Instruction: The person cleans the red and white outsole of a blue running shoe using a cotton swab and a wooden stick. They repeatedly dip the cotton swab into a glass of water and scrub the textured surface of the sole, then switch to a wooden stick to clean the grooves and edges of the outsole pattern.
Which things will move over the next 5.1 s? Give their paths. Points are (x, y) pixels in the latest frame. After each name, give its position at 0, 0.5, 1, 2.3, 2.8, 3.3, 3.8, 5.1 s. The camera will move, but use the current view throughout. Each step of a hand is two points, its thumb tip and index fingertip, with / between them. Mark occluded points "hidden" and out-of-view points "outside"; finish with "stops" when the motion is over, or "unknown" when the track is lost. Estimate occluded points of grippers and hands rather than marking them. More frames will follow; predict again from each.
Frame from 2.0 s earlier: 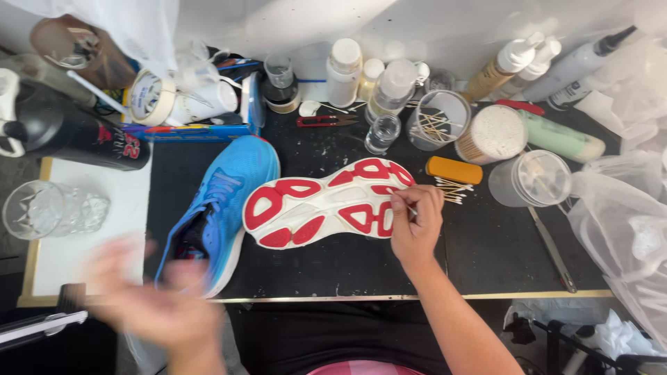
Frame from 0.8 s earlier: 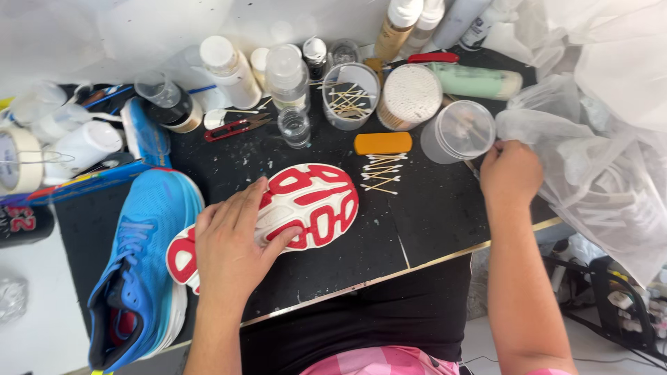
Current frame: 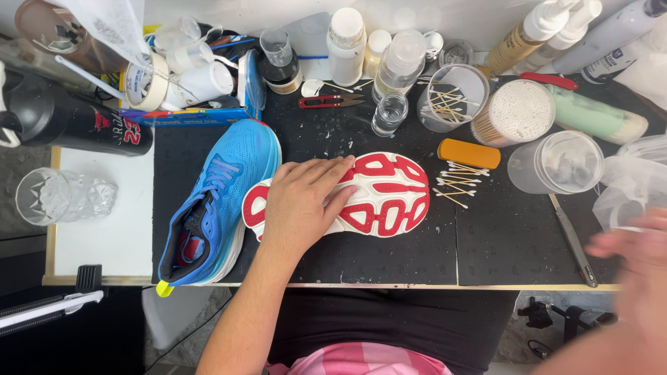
long wooden stick: hidden (441, 168) (439, 183) (462, 176) (450, 213) (449, 212) (458, 208) (504, 197)
left hand: (353, 188)/(350, 158) (351, 184)/(346, 156) (351, 184)/(347, 157) (354, 186)/(350, 156) (351, 185)/(355, 160) (351, 184)/(357, 161) (354, 191)/(356, 159) (347, 235)/(333, 165)

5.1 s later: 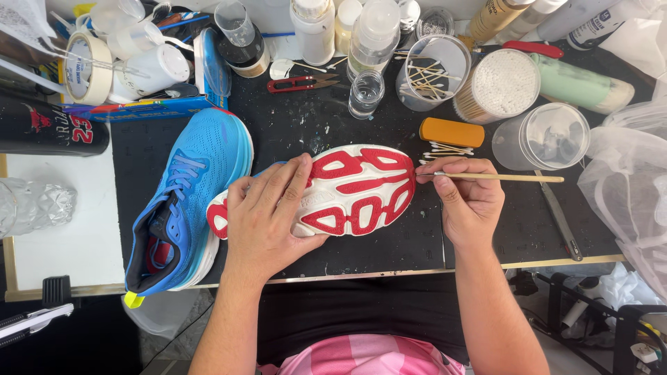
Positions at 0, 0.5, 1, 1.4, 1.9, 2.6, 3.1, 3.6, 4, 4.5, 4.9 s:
blue running shoe with red and white outsole showing: (315, 196) (316, 178) (306, 181) (304, 181) stops
long wooden stick: (492, 177) (486, 183) (453, 196) (431, 181) (432, 184) (423, 183) (414, 212) (426, 189) (439, 184) (405, 186) (412, 165)
left hand: (330, 229)/(307, 157) (332, 224)/(311, 131) (325, 222)/(316, 131) (328, 226)/(317, 131) (353, 223)/(346, 164) (334, 169)/(324, 160) (337, 170)/(327, 161) (337, 169)/(327, 160) (336, 168)/(326, 161) (333, 164)/(324, 159) (333, 162)/(323, 159)
right hand: (440, 178)/(450, 169) (425, 189)/(440, 176) (395, 201)/(399, 190) (381, 194)/(384, 185) (382, 193)/(388, 184) (373, 201)/(374, 191) (371, 211)/(372, 203) (375, 202)/(378, 193) (381, 203)/(387, 191) (357, 201)/(358, 187) (363, 197)/(365, 183)

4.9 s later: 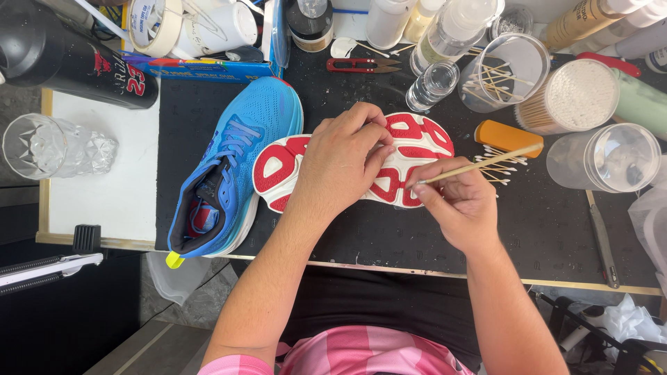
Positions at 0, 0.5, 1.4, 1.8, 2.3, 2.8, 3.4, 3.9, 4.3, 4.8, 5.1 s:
long wooden stick: (476, 166) (453, 175) (453, 171) (459, 171) (470, 191) (483, 178) (481, 180) (483, 182) (464, 228) (458, 235) (455, 238)
left hand: (391, 150)/(381, 145) (387, 152)/(381, 145) (390, 150)/(381, 143) (388, 151)/(382, 142) (389, 170)/(389, 148) (389, 214)/(394, 191) (394, 208)/(396, 187) (382, 222)/(384, 213) (378, 204)/(382, 187) (372, 195)/(377, 184) (371, 192)/(377, 183)
right hand: (415, 191)/(421, 176) (402, 195)/(405, 182) (403, 196)/(406, 186) (407, 191)/(408, 180) (414, 204)/(420, 200) (425, 190)/(435, 180) (425, 188)/(433, 178) (426, 186)/(433, 177) (407, 206)/(418, 205) stops

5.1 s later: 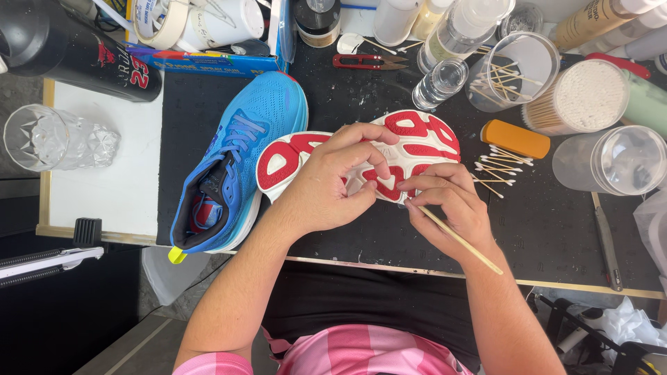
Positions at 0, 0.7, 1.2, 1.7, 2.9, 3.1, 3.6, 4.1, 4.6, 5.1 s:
long wooden stick: (456, 237) (495, 189) (465, 162) (460, 175) (470, 162) (461, 169) (474, 168) (463, 171) (456, 177) (459, 178)
left hand: (373, 189)/(380, 179) (384, 207)/(399, 156) (382, 208)/(375, 108) stops
right hand: (406, 203)/(416, 201) (424, 187)/(434, 180) (411, 184)/(420, 169) (408, 183)/(419, 175) (411, 192)/(422, 177) (407, 189)/(417, 179) (414, 185)/(430, 173) (407, 189)/(418, 178) (398, 186)/(410, 178) (401, 188)/(411, 179)

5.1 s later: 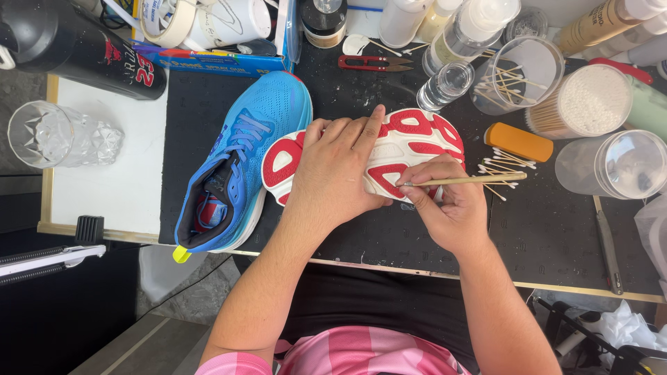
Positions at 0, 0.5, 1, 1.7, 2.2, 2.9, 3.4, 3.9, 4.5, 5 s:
long wooden stick: (464, 180) (469, 176) (452, 173) (452, 163) (445, 164) (452, 160) (448, 160) (455, 151) (447, 157) (444, 161)
right hand: (406, 189)/(416, 181) (408, 185)/(423, 174) (396, 182)/(407, 174) (402, 177)/(407, 167) (397, 182)/(402, 174) (401, 176)/(407, 167) (396, 177)/(403, 167) (399, 173)/(403, 162) (390, 169)/(401, 161) (387, 175)/(399, 166)

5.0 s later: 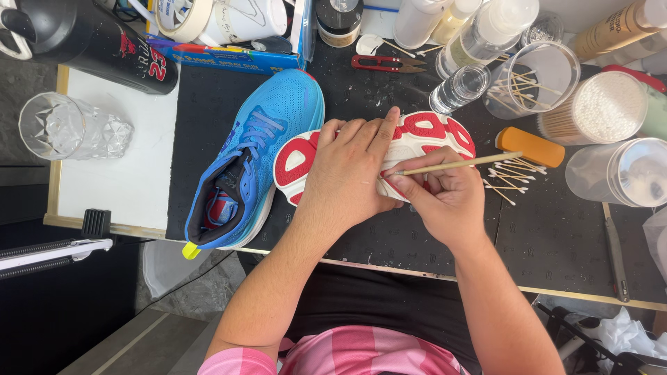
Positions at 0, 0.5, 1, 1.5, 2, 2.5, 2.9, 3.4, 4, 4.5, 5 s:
long wooden stick: (455, 165) (459, 168) (457, 164) (459, 166) (456, 172) (453, 173) (453, 169) (453, 168) (451, 170) (453, 171) (483, 156)
left hand: (395, 210)/(392, 108) (394, 209)/(391, 107) (395, 209)/(392, 109) (395, 211)/(392, 108) (394, 211)/(389, 109) (393, 211)/(391, 109) (393, 207)/(392, 117) (389, 203)/(381, 166) (389, 205)/(382, 169) (384, 195)/(380, 175) (379, 159)/(380, 151)
right hand: (397, 177)/(410, 168) (399, 174)/(411, 169) (399, 175)/(408, 167) (402, 173)/(415, 164) (402, 175)/(412, 167) (400, 179)/(409, 168) (401, 174)/(410, 165) (400, 172)/(408, 163) (400, 176)/(406, 167) (403, 178)/(408, 169) (422, 166)/(438, 153)

